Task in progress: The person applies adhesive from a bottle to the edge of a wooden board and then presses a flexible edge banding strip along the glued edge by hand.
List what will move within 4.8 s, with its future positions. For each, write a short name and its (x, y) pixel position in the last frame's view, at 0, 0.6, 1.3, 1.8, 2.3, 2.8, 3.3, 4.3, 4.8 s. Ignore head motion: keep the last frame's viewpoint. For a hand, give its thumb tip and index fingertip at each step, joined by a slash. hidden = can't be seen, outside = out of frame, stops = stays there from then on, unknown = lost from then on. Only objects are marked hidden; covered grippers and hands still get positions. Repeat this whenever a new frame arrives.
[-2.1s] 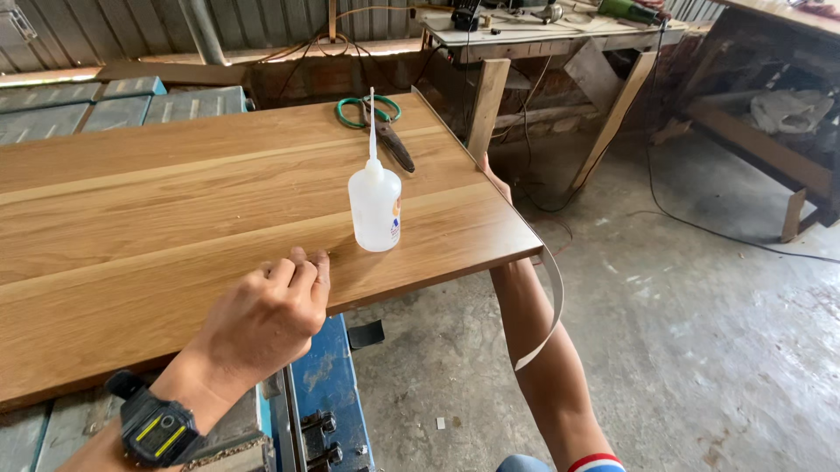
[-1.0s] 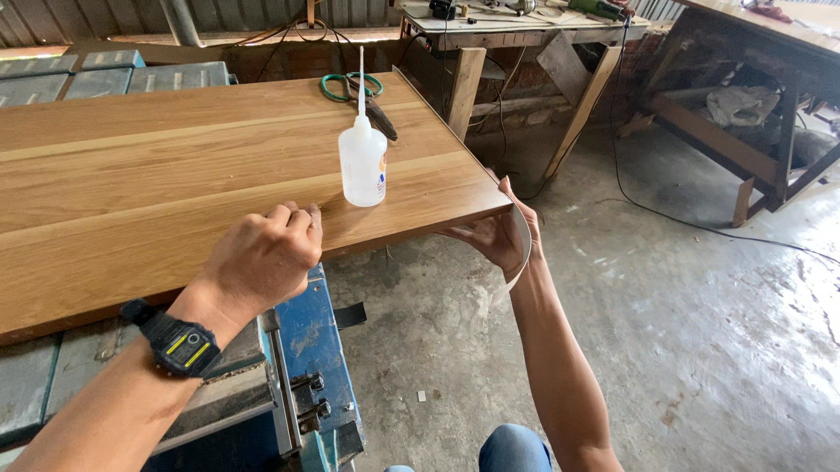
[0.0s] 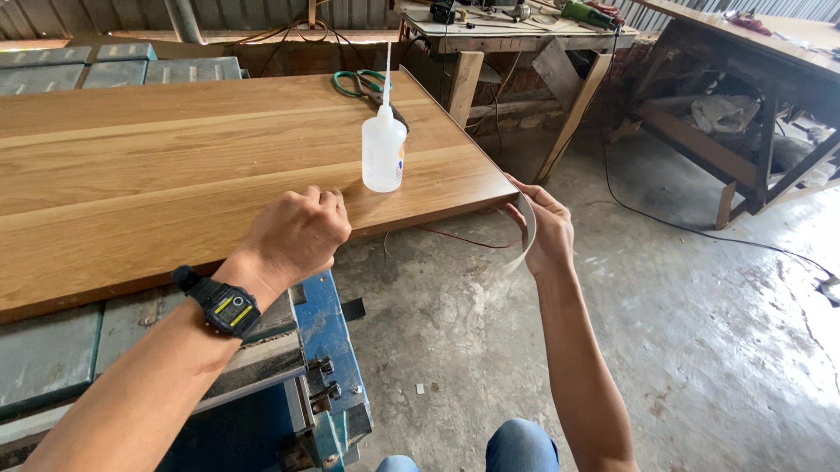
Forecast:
flexible edge banding strip: (499, 170) (497, 170) (496, 166) (493, 169) (492, 168) (497, 167) (481, 172) (484, 174) (490, 165)
left hand: (317, 240)/(332, 206) (319, 239)/(335, 207) (329, 238)/(345, 202) (334, 242)/(350, 202) (375, 253)/(349, 203) (358, 238)/(353, 198) (357, 236)/(363, 197) (364, 222)/(368, 195) (367, 237)/(366, 198)
right hand: (521, 194)/(511, 189) (553, 186)/(517, 190) (525, 171)/(493, 170) (488, 134)/(464, 135) (497, 140)/(475, 142) (520, 162)/(492, 162) (459, 105)/(437, 109) (437, 80)/(417, 85) (464, 115)/(451, 129)

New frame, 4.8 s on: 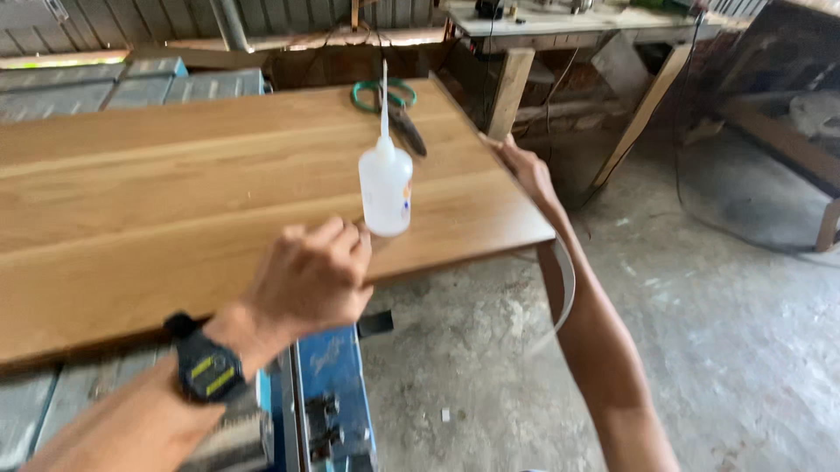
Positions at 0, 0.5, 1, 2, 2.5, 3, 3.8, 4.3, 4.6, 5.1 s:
white plastic glue bottle: (386, 189) (386, 189) (386, 189) (386, 189) (389, 155) (373, 82) (385, 78) (392, 73) (394, 64) (394, 66)
flexible edge banding strip: (522, 194) (510, 184) (508, 162) (488, 143) (488, 132) stops
left hand: (363, 287)/(364, 240) (384, 235)/(361, 158) (327, 165)/(372, 111) (259, 154)/(296, 126) (395, 158)/(379, 124) (361, 101)/(371, 66) (366, 85)/(389, 65) (379, 77)/(396, 59) (385, 60)/(399, 53) (386, 62)/(397, 55)
right hand: (491, 137)/(479, 150) (515, 140)/(482, 149) (505, 102)/(479, 131) (450, 97)/(435, 84) (433, 102)/(435, 76) (431, 112)/(439, 84) stops

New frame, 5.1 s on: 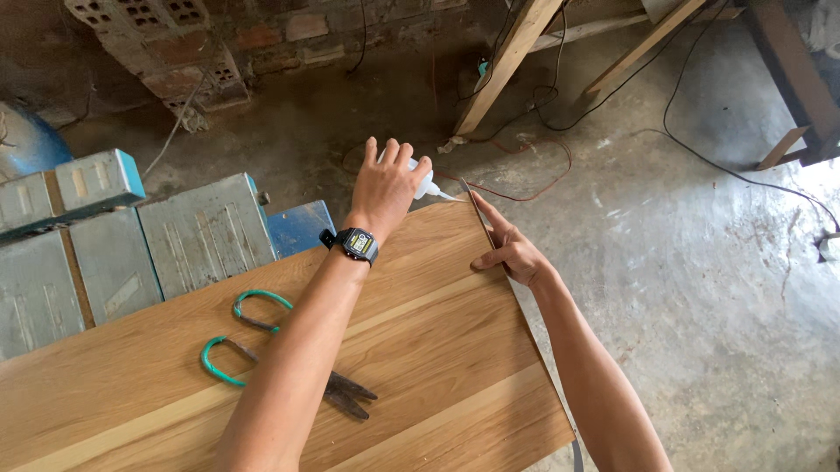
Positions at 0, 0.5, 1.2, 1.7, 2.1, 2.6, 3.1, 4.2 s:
white plastic glue bottle: (421, 181) (422, 194) (412, 213) (490, 291) (550, 313) (541, 281) (533, 273) (534, 288)
flexible edge banding strip: (532, 333) (532, 335) (535, 332) (528, 357) (538, 336) (537, 337) (535, 332) (538, 342)
left hand: (411, 176)/(425, 165) (411, 192)/(426, 176) (394, 231)/(417, 200) (508, 316)/(476, 278) (445, 247)/(473, 218) (477, 205)/(486, 216) (479, 197)/(485, 212) (492, 222)/(487, 229)
right hand: (474, 280)/(474, 202) (475, 281)/(474, 202) (474, 280)/(483, 199) (468, 344)/(517, 265) (526, 338)/(563, 308) (532, 307)/(553, 272) (525, 299)/(542, 261) (529, 317)/(548, 280)

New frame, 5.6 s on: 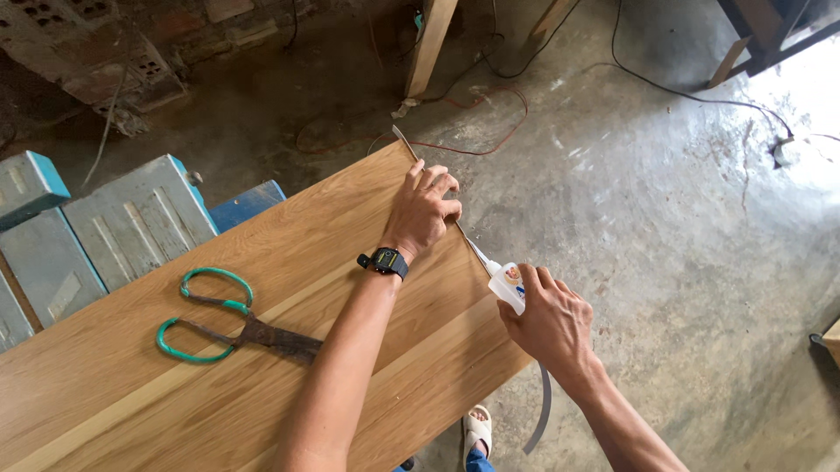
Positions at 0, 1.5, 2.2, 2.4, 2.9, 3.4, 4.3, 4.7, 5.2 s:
white plastic glue bottle: (509, 286) (626, 410) (581, 408) (561, 397) (541, 333) (534, 313) (528, 315) (537, 336) (552, 359)
flexible edge banding strip: (490, 275) (499, 292) (497, 289) (494, 283) stops
left hand: (461, 219)/(455, 225) (492, 268)/(494, 278) (501, 258)/(506, 282) (491, 249)/(497, 269) (502, 250)/(496, 264) (517, 245)/(495, 266) (520, 240)/(498, 265) (524, 246)/(498, 266) (532, 267)/(506, 265)
right hand: (505, 317)/(523, 276) (611, 436)/(632, 402) (566, 436)/(584, 397) (545, 425)/(569, 385) (540, 366)/(550, 323) (538, 349)/(545, 303) (524, 350)/(542, 309) (535, 372)/(551, 332) (548, 394)/(567, 356)

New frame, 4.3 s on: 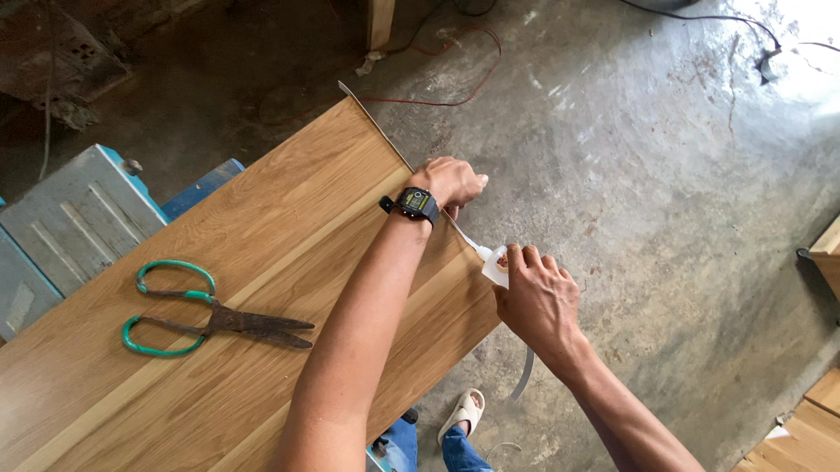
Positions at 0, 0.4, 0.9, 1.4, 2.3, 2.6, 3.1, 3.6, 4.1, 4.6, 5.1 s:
white plastic glue bottle: (499, 266) (510, 286) (527, 306) (538, 324) (627, 367) (483, 271) (307, 255) (300, 261) stops
left hand: (485, 190)/(466, 218) (490, 196)/(466, 220) (500, 216)/(475, 218) (512, 235)/(491, 242) (524, 266)/(497, 289) (487, 231)/(521, 255) (534, 295)/(513, 280) (501, 298)/(495, 282) (347, 359)/(307, 361) (307, 366)/(261, 373) (281, 361)/(221, 370)
right hand: (498, 301)/(512, 258) (510, 321)/(523, 280) (525, 340)/(541, 302) (536, 358)/(553, 322) (614, 398)/(628, 350) (466, 313)/(501, 254) (308, 292)/(304, 234) (521, 261)/(498, 259) (485, 274)/(464, 277) (449, 230)/(438, 243) (401, 180)/(387, 198)

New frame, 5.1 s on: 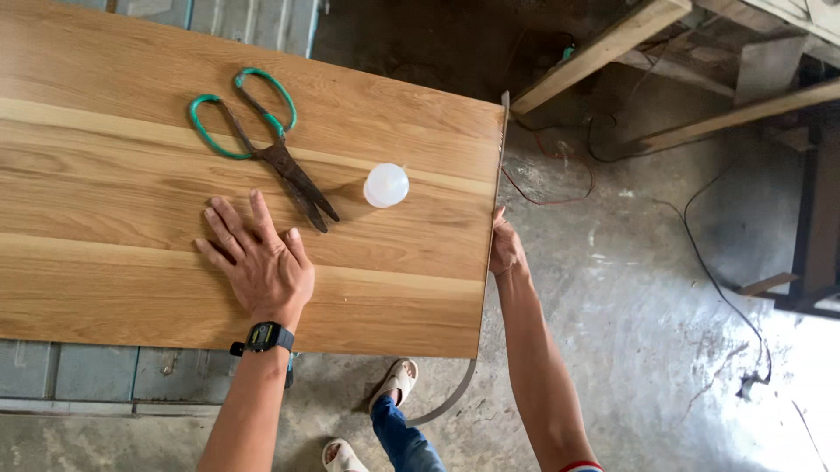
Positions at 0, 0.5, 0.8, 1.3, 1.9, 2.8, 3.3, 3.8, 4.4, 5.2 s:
flexible edge banding strip: (488, 269) (487, 272) (485, 273) (486, 272) (485, 276) (483, 268) (481, 268) (489, 274) (492, 296) (512, 239)
left hand: (291, 238)/(250, 199) (293, 240)/(254, 195) (293, 239)/(254, 194) (294, 237)/(256, 194) (292, 237)/(253, 197) (357, 236)/(321, 194) (355, 230)/(322, 189) (385, 276)/(379, 240) (439, 360)/(433, 281) (400, 337)/(447, 282)
right hand: (491, 205)/(467, 207) (500, 137)/(474, 137) (505, 105)/(480, 108) (503, 97)/(481, 105) (503, 101)/(480, 118) (491, 200)/(458, 213) (482, 254)/(451, 255) (487, 302)/(473, 283) (500, 283)/(478, 265) (523, 146)/(511, 120)

